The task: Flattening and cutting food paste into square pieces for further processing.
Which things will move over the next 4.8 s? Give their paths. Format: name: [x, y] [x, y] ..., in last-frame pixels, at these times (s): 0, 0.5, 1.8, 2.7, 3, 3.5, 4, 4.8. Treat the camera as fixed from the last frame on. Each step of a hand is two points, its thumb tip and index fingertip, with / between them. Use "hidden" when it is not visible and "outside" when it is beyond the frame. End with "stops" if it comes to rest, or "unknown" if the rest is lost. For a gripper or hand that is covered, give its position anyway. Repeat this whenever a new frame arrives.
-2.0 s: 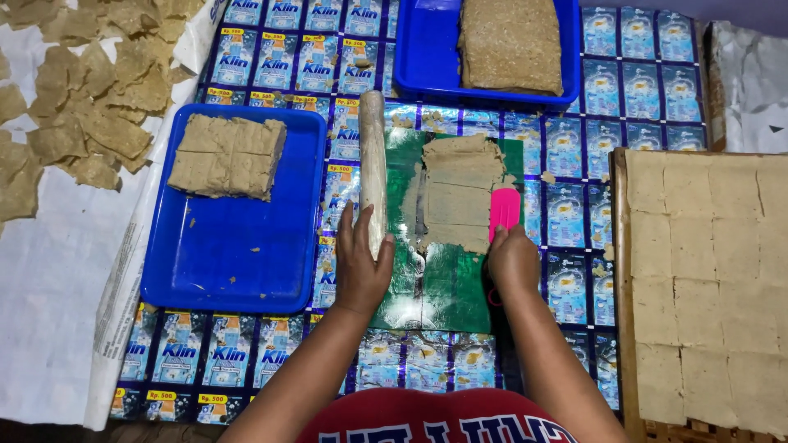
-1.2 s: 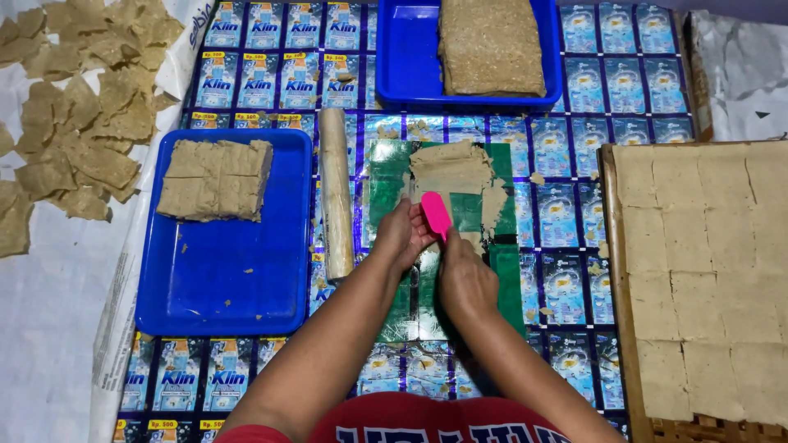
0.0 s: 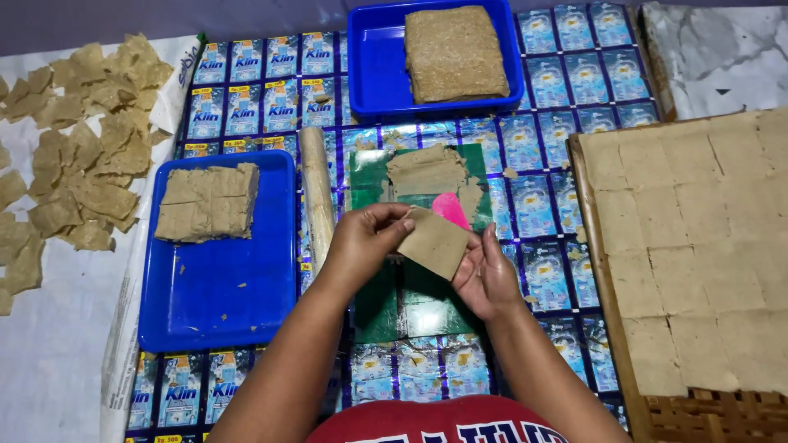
thin square piece of paste: [435, 242] [586, 297] outside outside stops
woven bamboo tray: [696, 289] [696, 289] [696, 289] [696, 289] [731, 302] [723, 262] [700, 244] [685, 220]
left hand: [410, 225]/[413, 215] [471, 255]/[474, 250] [492, 242]/[494, 240] [554, 287]/[565, 300] [563, 309]/[571, 313] [565, 272]/[581, 258] [557, 245]/[567, 236] [443, 287]/[443, 259]
right hand: [490, 226]/[447, 226] [595, 279]/[574, 277] outside outside outside outside outside [496, 262]/[498, 243]

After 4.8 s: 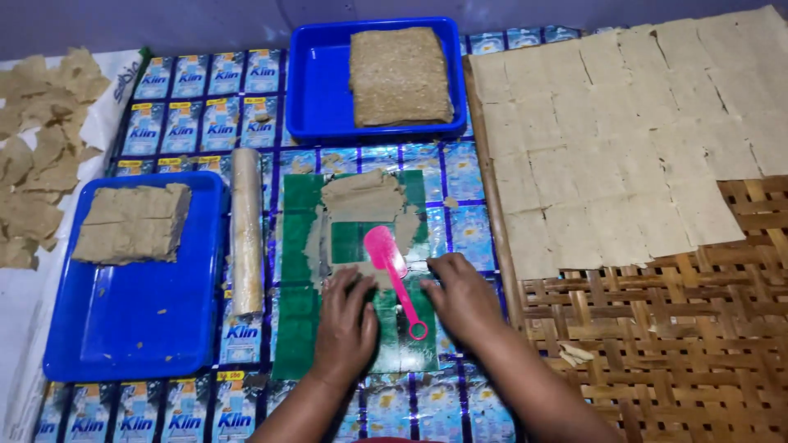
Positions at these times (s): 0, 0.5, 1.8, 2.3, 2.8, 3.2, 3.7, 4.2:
pink plastic spatula: [395, 277] [436, 266] [397, 231] [411, 156] [414, 207] [408, 192] [386, 224] [425, 202]
ragged sheet of beige paste: [363, 206] [363, 206] [363, 206] [362, 183] [353, 192] [368, 199] [361, 202] [344, 200]
left hand: [369, 305]/[369, 277] [332, 295]/[306, 261] [334, 288]/[314, 253] [334, 188]/[335, 163] [327, 220]/[335, 222] [353, 211]/[371, 182] [366, 230]/[362, 198] [380, 240]/[364, 177]
right hand: [425, 281]/[430, 261] [433, 280]/[439, 272] [405, 239]/[397, 225] [410, 155]/[417, 155] [421, 215]/[412, 201] [418, 201]/[406, 187] [401, 244]/[394, 216] [432, 218]/[431, 197]

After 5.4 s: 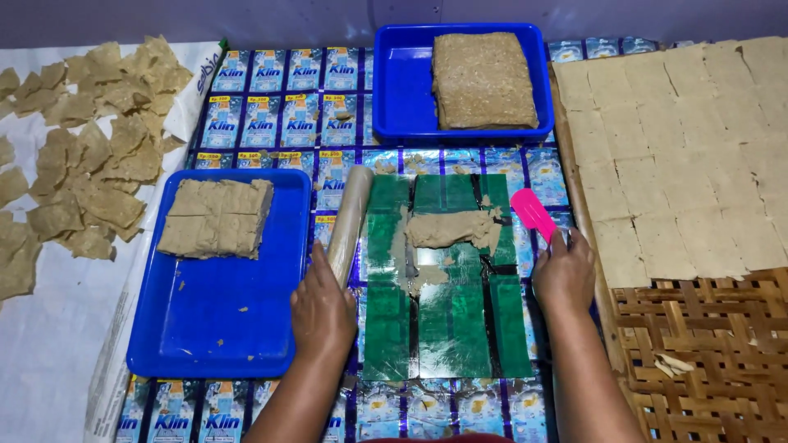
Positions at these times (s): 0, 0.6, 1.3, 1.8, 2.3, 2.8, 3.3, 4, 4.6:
wooden rolling pin: [345, 240] [442, 219] [452, 237] [440, 226] [432, 239] [437, 242] [434, 243] [438, 250] [487, 238]
left hand: [346, 294]/[311, 244] [431, 226]/[432, 187] [421, 230]/[408, 193] [406, 209]/[394, 180] [397, 222]/[385, 201] [403, 231]/[391, 200] [397, 241]/[384, 209] [411, 262]/[398, 222] [448, 270]/[444, 257]
right hand: [543, 252]/[554, 232] [480, 191]/[486, 190] [484, 232]/[516, 194] [471, 212]/[495, 178] [461, 222]/[485, 193] [469, 244]/[497, 206] [464, 244]/[493, 205] [464, 252]/[491, 212] [537, 239]/[530, 255]

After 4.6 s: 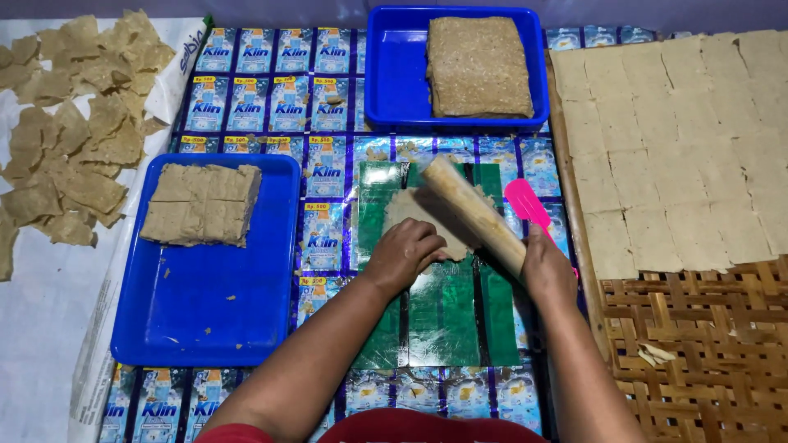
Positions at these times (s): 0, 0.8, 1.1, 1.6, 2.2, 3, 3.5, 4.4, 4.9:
wooden rolling pin: [485, 226] [487, 202] [433, 230] [433, 234] [436, 216] [431, 213] [427, 213] [433, 214] [427, 231]
ragged sheet of beige paste: [433, 218] [431, 213] [424, 204] stops
left hand: [445, 258]/[441, 245] [439, 235]/[434, 204] [391, 214]/[387, 183] [394, 214]/[380, 184] [389, 183]/[379, 146] [392, 175]/[380, 146] [390, 188]/[382, 156] [395, 179]/[384, 153] [388, 217]/[377, 186]
right hand: [536, 228]/[528, 244] [522, 223]/[527, 237] [456, 240]/[480, 223] [463, 225]/[491, 188] [462, 183]/[481, 146] [456, 180]/[476, 142] [455, 189]/[472, 153] [456, 185]/[477, 153] [454, 220]/[485, 183]

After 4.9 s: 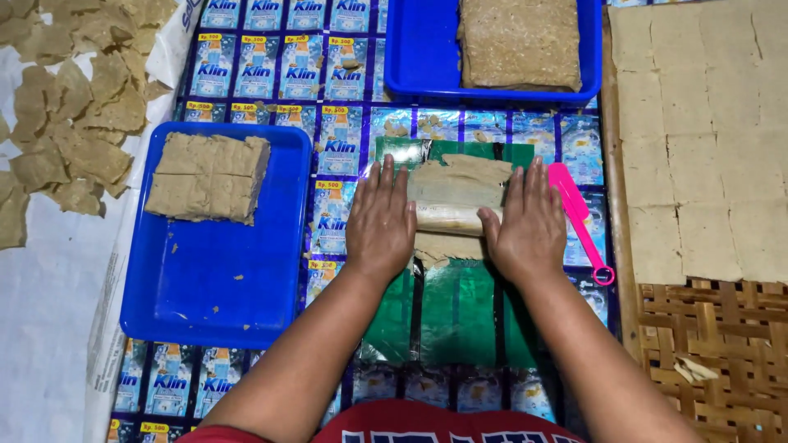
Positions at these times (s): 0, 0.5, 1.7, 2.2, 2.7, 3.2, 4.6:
wooden rolling pin: [452, 220] [458, 237] [449, 216] [462, 199] [457, 256] [460, 201] [389, 189]
left hand: [410, 203]/[400, 168] [412, 236]/[398, 198] [411, 198]/[394, 167] [407, 172]/[398, 133] [400, 276]/[391, 238] [415, 167]/[401, 131] [400, 248]/[377, 226]
right hand: [484, 209]/[521, 169] [478, 246]/[518, 200] [468, 203]/[507, 162] [474, 169]/[501, 125] [465, 284]/[502, 237] [479, 167]/[509, 128] [566, 236]/[581, 231]

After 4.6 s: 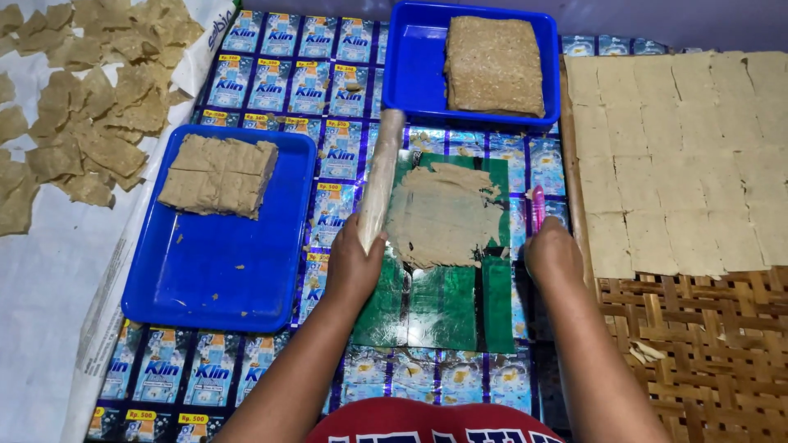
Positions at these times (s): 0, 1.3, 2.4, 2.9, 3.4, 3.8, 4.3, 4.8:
pink plastic spatula: [537, 229] [482, 239] [507, 198] [460, 196] [520, 238] [514, 242] [469, 239] [452, 240]
right hand: [533, 237]/[545, 232] [480, 233]/[492, 232] [501, 205]/[501, 202] [457, 203]/[456, 199] [522, 244]/[516, 237] [508, 249]/[508, 245] [458, 247]/[467, 244] [451, 233]/[460, 233]

